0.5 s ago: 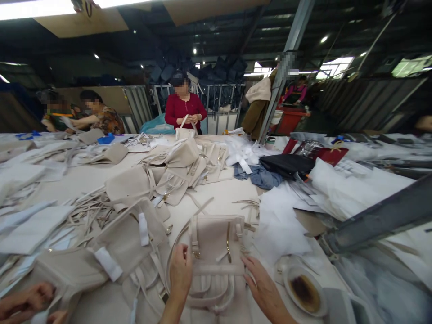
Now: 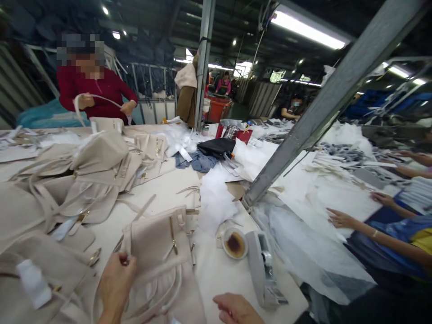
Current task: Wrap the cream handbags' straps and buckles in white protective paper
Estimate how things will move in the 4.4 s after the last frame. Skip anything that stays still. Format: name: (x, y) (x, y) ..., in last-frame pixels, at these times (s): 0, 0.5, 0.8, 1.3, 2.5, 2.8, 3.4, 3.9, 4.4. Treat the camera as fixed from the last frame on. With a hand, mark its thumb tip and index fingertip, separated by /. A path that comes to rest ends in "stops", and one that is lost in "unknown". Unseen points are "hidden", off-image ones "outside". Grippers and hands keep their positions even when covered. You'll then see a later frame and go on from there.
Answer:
cream handbag: (159, 261) (163, 256) (158, 261) (148, 269) (153, 264) stops
white protective paper sheet: hidden (214, 217) (215, 218) (141, 265) (137, 271) (141, 268) (139, 266) (142, 270) (135, 270)
left hand: (133, 256)/(128, 259) (130, 252)/(133, 257) (127, 260)/(124, 260) (121, 262)/(121, 269) (130, 254)/(131, 261) (133, 253)/(136, 258) (134, 251)/(136, 257) (140, 264)/(141, 257) (142, 258)/(141, 262)

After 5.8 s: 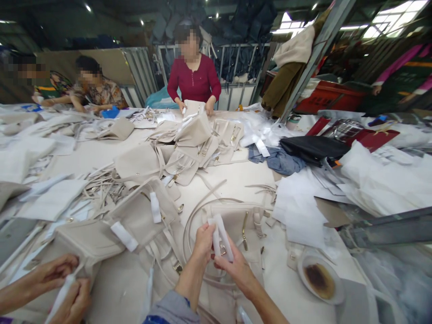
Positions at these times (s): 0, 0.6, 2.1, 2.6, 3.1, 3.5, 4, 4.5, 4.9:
right hand: (216, 256)/(221, 230) (225, 250)/(219, 240) (231, 227)/(231, 235) (217, 228)/(209, 242) (216, 230)/(207, 246) (216, 228)/(213, 235) (216, 234)/(212, 241) (224, 227)/(214, 231) (214, 228)/(212, 231)

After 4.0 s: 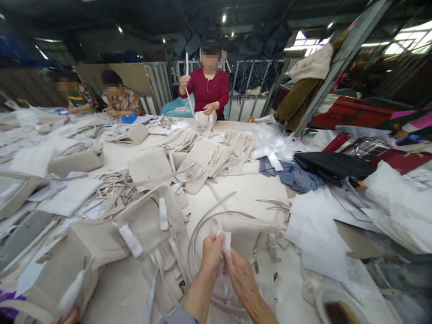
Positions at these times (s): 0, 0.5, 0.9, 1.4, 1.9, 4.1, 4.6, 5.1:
cream handbag: (242, 259) (243, 262) (244, 259) (243, 258) (243, 260) (242, 266) stops
white protective paper sheet: (225, 252) (231, 256) (226, 256) (227, 256) (227, 261) (224, 261) (218, 244) (219, 242)
left hand: (225, 233)/(226, 241) (228, 231)/(229, 236) (227, 236)/(229, 239) (225, 232)/(233, 242) (223, 237)/(230, 243) (221, 235)/(225, 240) (218, 243)/(221, 243) (219, 243)/(213, 233)
right hand: (225, 249)/(220, 257) (234, 243)/(223, 246) (224, 242)/(220, 246) (225, 236)/(220, 246) (226, 244)/(220, 249) unknown

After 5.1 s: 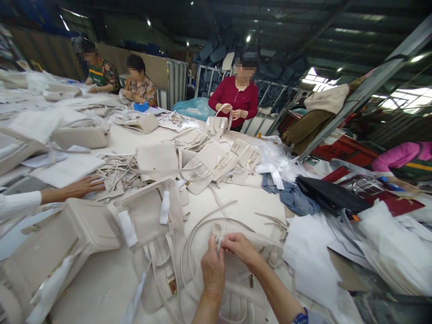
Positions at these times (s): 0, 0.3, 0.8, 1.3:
white protective paper sheet: (219, 245) (220, 245) (217, 248) (215, 266)
left hand: (219, 247)/(213, 236) (219, 247)/(211, 231) (219, 246)/(220, 247) (218, 247)/(217, 248)

